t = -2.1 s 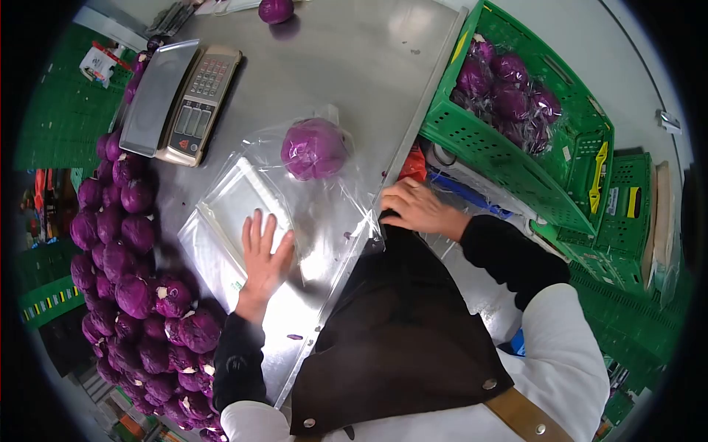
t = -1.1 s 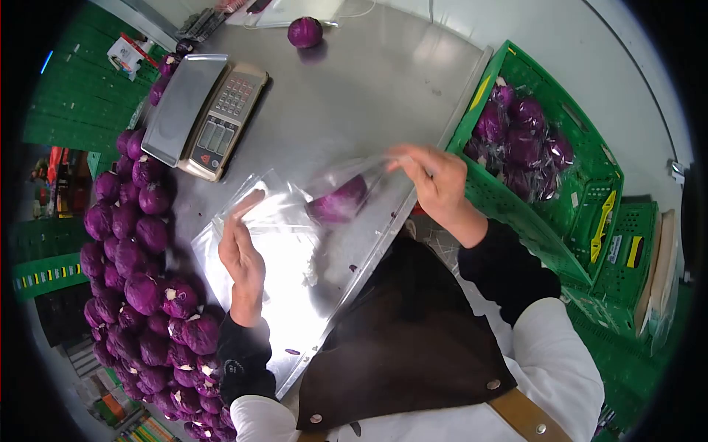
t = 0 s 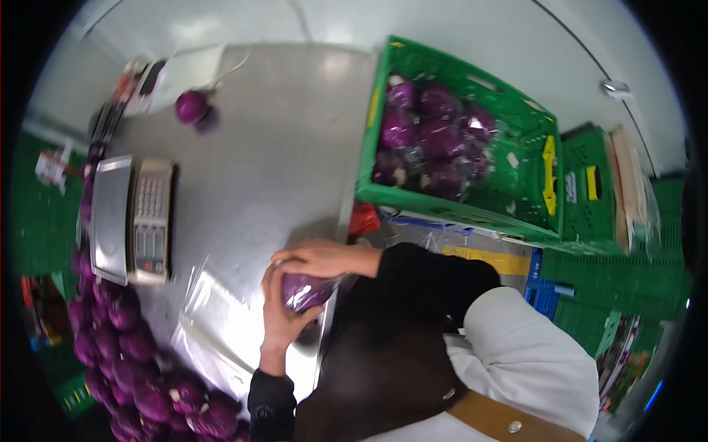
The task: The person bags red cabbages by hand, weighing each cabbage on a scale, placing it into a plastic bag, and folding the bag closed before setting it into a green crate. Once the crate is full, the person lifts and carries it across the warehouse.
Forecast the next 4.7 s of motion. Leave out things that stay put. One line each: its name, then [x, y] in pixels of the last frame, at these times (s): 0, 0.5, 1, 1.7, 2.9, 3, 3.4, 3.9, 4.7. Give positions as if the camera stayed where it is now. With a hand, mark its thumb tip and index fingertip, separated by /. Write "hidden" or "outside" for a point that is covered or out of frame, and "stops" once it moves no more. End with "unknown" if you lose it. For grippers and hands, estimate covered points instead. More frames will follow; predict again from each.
red cabbage: [306, 287] [479, 191] [475, 199] hidden hidden hidden hidden hidden hidden
clear plastic bag: [306, 287] [481, 193] [474, 199] hidden hidden hidden hidden hidden hidden
red cabbage: [218, 418] [218, 418] [218, 418] [218, 418] [289, 307] [297, 286] [278, 300] [257, 332] [292, 256]
clear plastic bag: hidden hidden hidden [222, 337] [221, 334] [228, 325] [223, 325] [206, 328] [244, 244]
left hand: [321, 309]/[282, 266] [432, 223]/[434, 189] [396, 242]/[396, 229] [211, 387]/[201, 388] [243, 327]/[244, 329] [254, 316]/[253, 320] [233, 333]/[233, 329] [221, 373]/[219, 360] [272, 307]/[269, 282]
right hand: [286, 273]/[277, 257] [503, 166]/[478, 159] [486, 180]/[472, 190] [432, 151]/[432, 134] [302, 301]/[277, 304] [317, 283]/[286, 281] [283, 299]/[259, 293] [240, 342]/[234, 330] [304, 265]/[294, 247]

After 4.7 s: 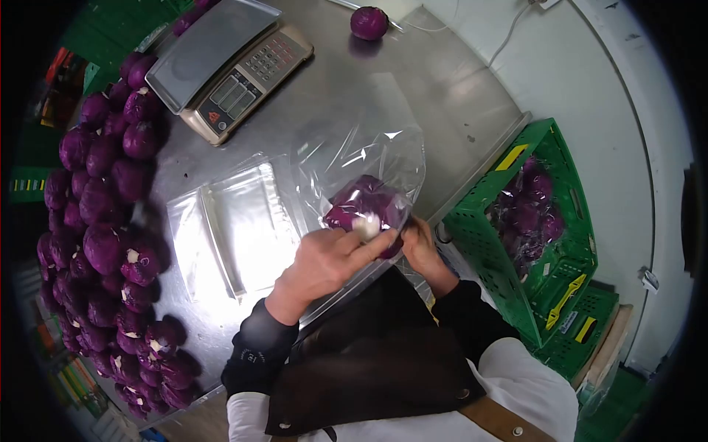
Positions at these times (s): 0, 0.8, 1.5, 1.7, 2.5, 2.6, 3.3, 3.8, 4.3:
red cabbage: [367, 215] [339, 181] [339, 181] [339, 181] [339, 181] [339, 181] [339, 181] [343, 214] [349, 242]
clear plastic bag: [363, 177] [305, 180] [317, 217] [333, 231] [361, 264] [358, 265] [360, 237] [365, 232] [373, 242]
left hand: [361, 254]/[392, 233] [302, 270]/[269, 244] [289, 266]/[291, 273] [297, 282]/[299, 290] [304, 295]/[315, 296] [303, 299]/[312, 301] [291, 279]/[289, 253] [263, 232]/[274, 242] [333, 268]/[332, 246]
right hand: [397, 235]/[387, 212] [304, 189]/[325, 132] [394, 219]/[390, 214] [412, 246]/[410, 236] [338, 341]/[342, 333] [420, 379]/[418, 368] [390, 260]/[395, 250] [410, 235]/[411, 246] [408, 222]/[409, 249]

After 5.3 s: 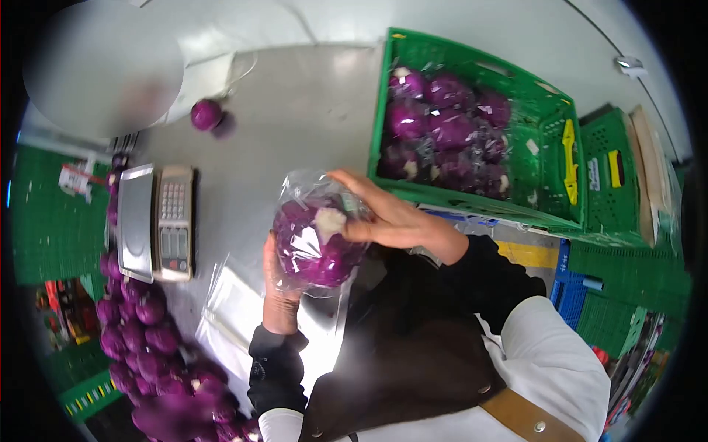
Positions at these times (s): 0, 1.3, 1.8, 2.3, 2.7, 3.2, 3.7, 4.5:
red cabbage: [317, 240] [526, 123] hidden hidden hidden [522, 123] stops
clear plastic bag: [317, 232] [527, 119] hidden hidden hidden [522, 123] stops
red cabbage: [168, 376] [168, 376] [168, 376] [167, 394] [187, 406] [272, 326] [293, 280] [272, 355]
left hand: [267, 231]/[298, 218] [368, 200]/[375, 203] [345, 242]/[349, 237] [169, 393]/[161, 415] [183, 423]/[178, 411] [221, 361]/[226, 345] [261, 317]/[260, 323] [237, 334]/[240, 328]
right hand: [344, 236]/[335, 180] [541, 122]/[538, 127] [523, 104]/[541, 105] [384, 88]/[379, 74] [238, 338]/[230, 336] [253, 324]/[250, 326] [286, 287]/[273, 279] [256, 364]/[237, 338]

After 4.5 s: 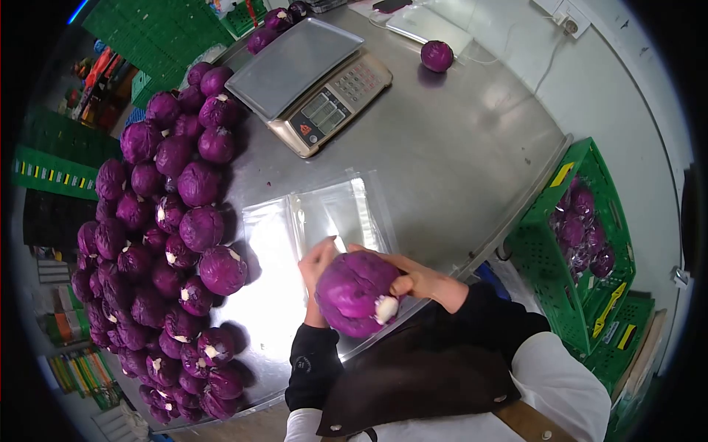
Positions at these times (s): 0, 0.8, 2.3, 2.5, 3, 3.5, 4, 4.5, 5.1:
red cabbage: [358, 293] [401, 222] [445, 200] [445, 200] [445, 200] [449, 228] [459, 259] [459, 262] [606, 294]
clear plastic bag: [337, 227] [404, 208] [445, 238] [448, 241] [452, 232] [454, 236] [468, 256] [465, 261] [606, 292]
left hand: [329, 246]/[332, 242] [423, 243]/[424, 230] [386, 277]/[392, 280] [385, 273]/[392, 280] [376, 256]/[387, 256] [381, 228]/[384, 237] [466, 265]/[469, 229] [451, 247]/[440, 228] [561, 281]/[558, 265]
right hand: [390, 295]/[355, 252] [434, 233]/[435, 214] [403, 300]/[405, 292] [510, 374]/[505, 369] [481, 266]/[497, 241] [496, 246]/[494, 247] [496, 260]/[492, 264] [500, 234]/[476, 218] [605, 299]/[610, 294]

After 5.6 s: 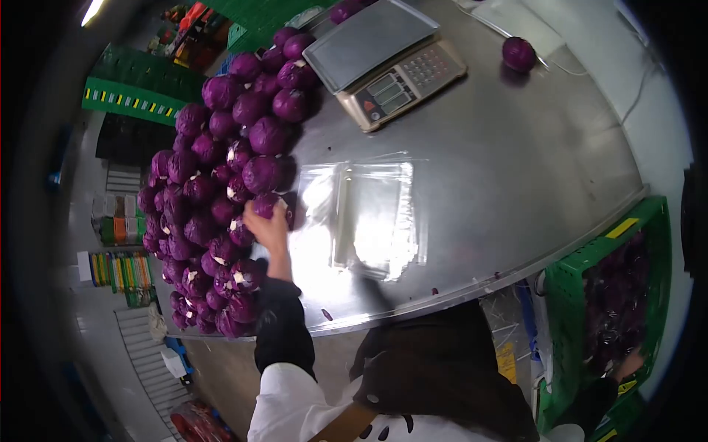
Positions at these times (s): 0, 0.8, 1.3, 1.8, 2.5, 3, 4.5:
red cabbage: [269, 210] [275, 295] [451, 270] [386, 262] [366, 266] [449, 218] [446, 229]
clear plastic bag: [382, 219] [382, 219] [379, 215] [381, 202] [379, 204] [441, 198] [440, 228]
left hand: [283, 206]/[258, 204] [244, 294]/[261, 274] [401, 230]/[395, 227] [363, 218]/[368, 217] [344, 227]/[352, 227] [417, 206]/[419, 192] [383, 266]/[378, 248]
right hand: [640, 341]/[648, 338] [275, 306]/[270, 261] [481, 274]/[460, 252] [400, 257]/[387, 234] [379, 253]/[368, 242] [490, 208]/[491, 194] [398, 293]/[394, 273]

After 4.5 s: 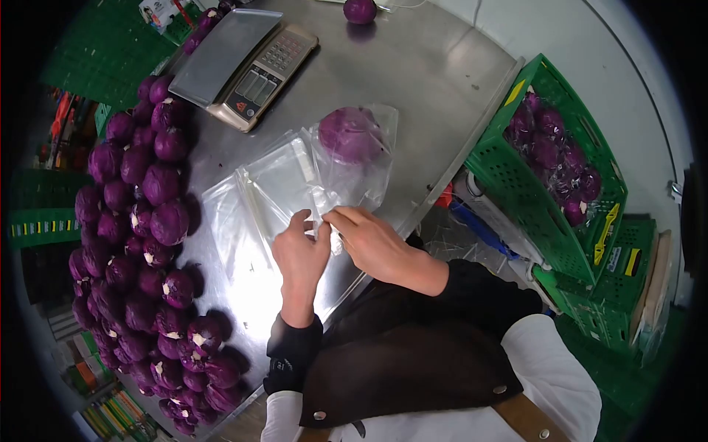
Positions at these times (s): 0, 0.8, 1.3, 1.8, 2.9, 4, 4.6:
red cabbage: [350, 135] [350, 135] [350, 135] [350, 135] [350, 135] [394, 183] [416, 193]
clear plastic bag: [352, 164] [362, 169] [365, 169] [363, 176] [355, 184] [391, 193] [412, 198]
left hand: [320, 225]/[306, 213] [324, 227]/[325, 219] [333, 225]/[332, 213] [314, 240]/[313, 224] [320, 217]/[317, 213] [310, 216]/[318, 216] [408, 218]/[398, 176]
right hand: [349, 238]/[333, 220] [346, 243]/[347, 236] [352, 234]/[356, 228] [537, 255]/[536, 242] [410, 212]/[409, 206] [456, 181]/[450, 186] [451, 188]/[453, 182]

